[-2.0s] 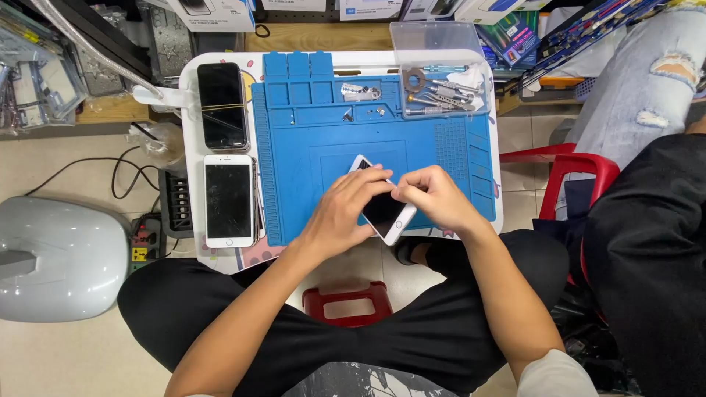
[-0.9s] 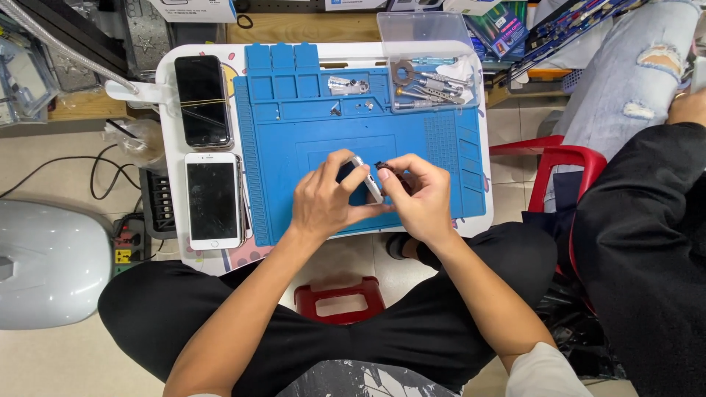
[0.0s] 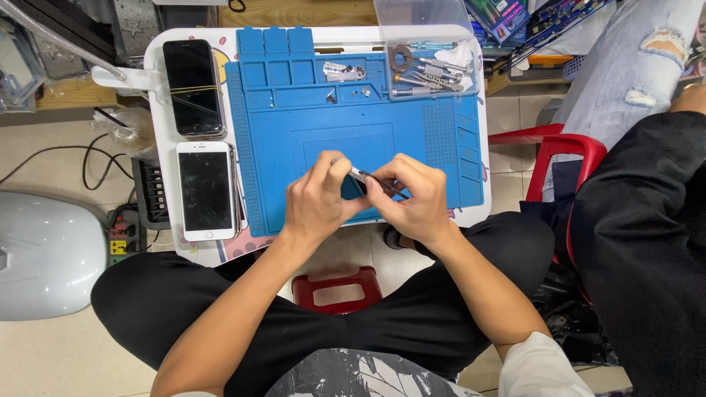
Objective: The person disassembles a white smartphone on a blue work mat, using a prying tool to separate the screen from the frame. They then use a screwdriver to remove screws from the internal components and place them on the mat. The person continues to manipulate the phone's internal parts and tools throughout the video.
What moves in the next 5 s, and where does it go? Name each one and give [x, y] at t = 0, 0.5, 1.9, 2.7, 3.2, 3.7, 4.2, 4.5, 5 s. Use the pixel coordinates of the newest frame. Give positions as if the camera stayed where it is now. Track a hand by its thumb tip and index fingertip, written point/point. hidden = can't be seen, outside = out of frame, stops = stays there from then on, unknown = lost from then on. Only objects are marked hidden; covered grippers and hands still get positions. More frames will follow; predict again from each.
left hand: [378, 191]/[348, 172] [375, 195]/[348, 176] [370, 196]/[351, 176] [379, 197]/[349, 174] [377, 200]/[348, 173] stops
right hand: [368, 175]/[375, 186] [365, 182]/[371, 194] [369, 190]/[373, 204] [372, 167]/[373, 160] [368, 169]/[371, 167] [366, 167]/[366, 164] [363, 171]/[367, 168] [364, 183]/[362, 191] [360, 174]/[365, 163]

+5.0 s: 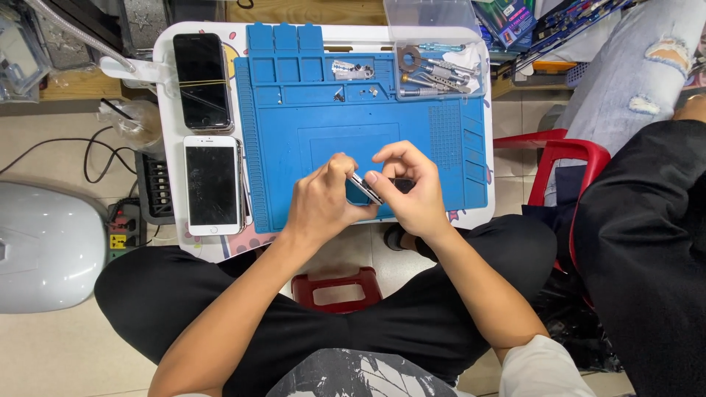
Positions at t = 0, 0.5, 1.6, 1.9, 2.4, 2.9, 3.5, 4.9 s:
white smartphone under repair: [362, 189] [353, 175] [364, 173] [361, 175] [360, 174] [355, 170] [373, 174] [373, 172]
left hand: [379, 200]/[348, 178] [378, 189]/[343, 165] [382, 178]/[352, 166] [379, 181]/[351, 168] [382, 180]/[351, 167] [382, 177]/[347, 155] [390, 183]/[369, 165] [397, 191]/[375, 163]
right hand: [369, 172]/[374, 161] [375, 175]/[371, 179] [381, 170]/[378, 174] [385, 170]/[383, 173] [379, 174]/[375, 180] [375, 170]/[376, 175] [386, 167]/[384, 171] [385, 167]/[384, 173]

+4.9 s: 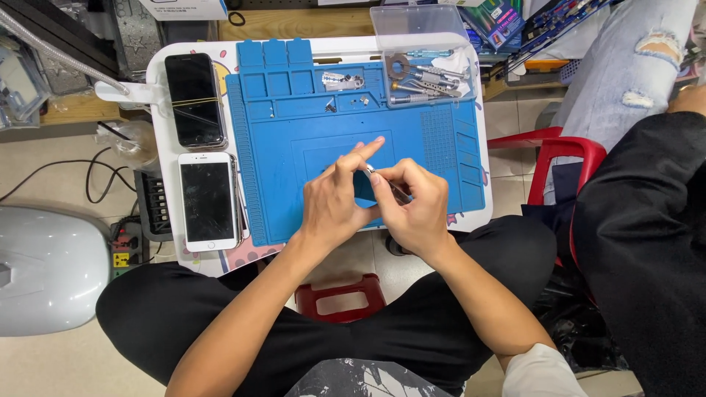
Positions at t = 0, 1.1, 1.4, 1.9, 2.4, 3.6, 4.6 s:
white smartphone under repair: [365, 181] [373, 191] [372, 193] [370, 186] [358, 171] [347, 171] [357, 173]
black prying tool: [397, 191] [397, 169] [396, 169] [402, 176] [410, 192] [396, 183] [425, 172]
left hand: [391, 198]/[367, 172] [393, 215]/[361, 176] [392, 215]/[360, 177] [393, 207]/[360, 170] [379, 183]/[353, 165] [372, 177]/[337, 159] [380, 187]/[345, 144]
right hand: [376, 175]/[376, 182] [372, 172]/[381, 175] [372, 174]/[378, 176] [370, 172]/[379, 173] [384, 173]/[400, 191] [369, 174]/[377, 194] [407, 171]/[414, 182]

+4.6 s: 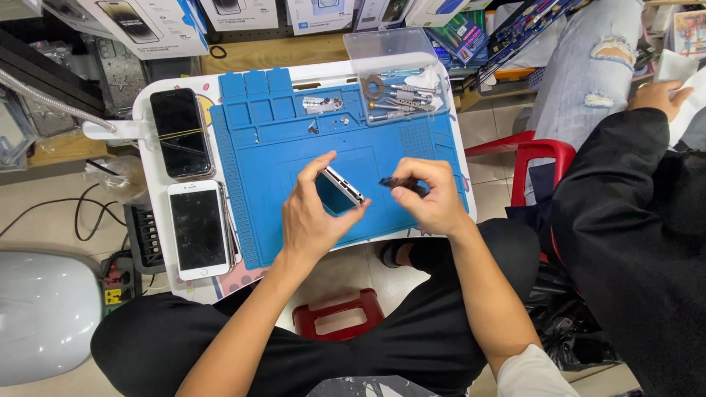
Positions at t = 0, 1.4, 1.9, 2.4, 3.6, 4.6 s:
white smartphone under repair: [340, 191] [310, 205] [321, 206] [328, 201] stops
left hand: [363, 202]/[326, 164] [342, 223]/[336, 173] [351, 226]/[356, 183] [353, 221]/[347, 174] [344, 223]/[328, 189] [354, 211]/[330, 190]
right hand: [386, 184]/[394, 194] [477, 347]/[452, 367] unknown

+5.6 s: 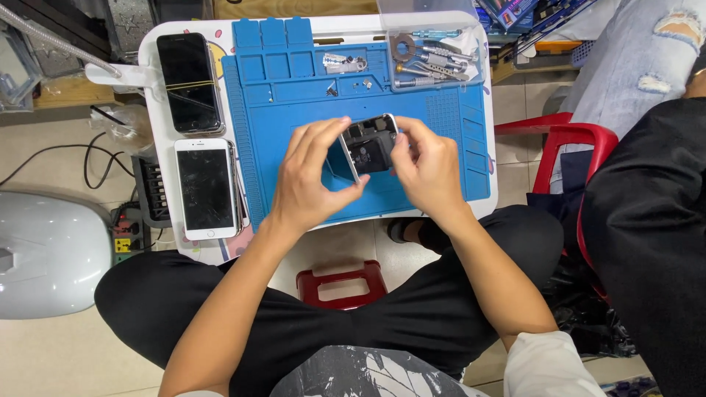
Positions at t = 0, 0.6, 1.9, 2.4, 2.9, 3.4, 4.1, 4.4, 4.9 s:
white smartphone under repair: [367, 147] [365, 154] [345, 163] [333, 160] [352, 173] [349, 167] [351, 173] [349, 175] [356, 169]
black phone battery: [371, 156] [358, 165] [351, 174] [366, 175] [445, 8] [426, 8] [425, 6] [421, 1] [413, 2]
left hand: [363, 174]/[350, 121] [330, 175]/[327, 108] [323, 176]/[325, 113] [325, 177]/[324, 115] [334, 177]/[332, 115] [331, 173]/[328, 110] [331, 175]/[331, 113] [332, 175]/[330, 113] [321, 171]/[317, 110]
right hand: [401, 137]/[385, 127] [393, 152]/[413, 132] [370, 198]/[381, 167] [391, 186]/[389, 158] [456, 30]/outside [447, 13]/outside [439, 13]/outside [447, 3]/[444, 3] [382, 182]/[388, 146]

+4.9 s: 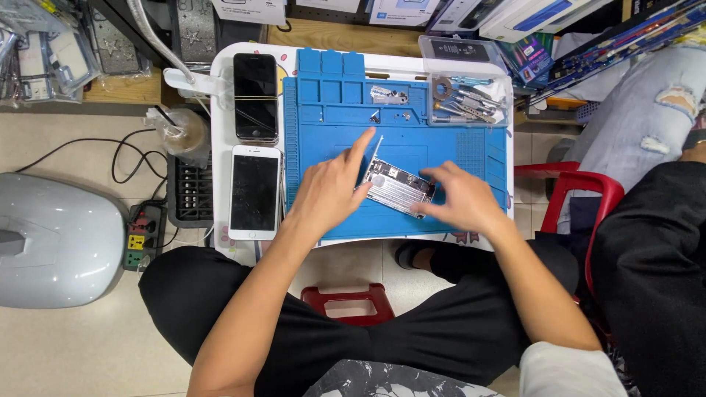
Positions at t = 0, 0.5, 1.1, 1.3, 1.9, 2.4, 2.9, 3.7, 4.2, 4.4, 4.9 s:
white smartphone under repair: [397, 187] [390, 189] [378, 190] stops
slim blue-handled tool: [472, 81] [472, 81] [472, 81] [472, 81] [472, 81] [472, 81] [447, 114] [406, 167] hidden hidden hidden
left hand: [367, 186]/[374, 131] [357, 174]/[370, 154] [366, 158]/[380, 150] [363, 160]/[383, 149] [373, 156]/[385, 151] [370, 159]/[383, 152] [366, 154]/[382, 151] stops
right hand: [419, 202]/[424, 171] [390, 232]/[417, 187] [365, 229]/[386, 183] [378, 233]/[375, 205] [377, 229]/[376, 216] [468, 115]/[463, 112] [462, 105]/[461, 106] [408, 171]/[407, 172] [407, 163]/[410, 164] stops

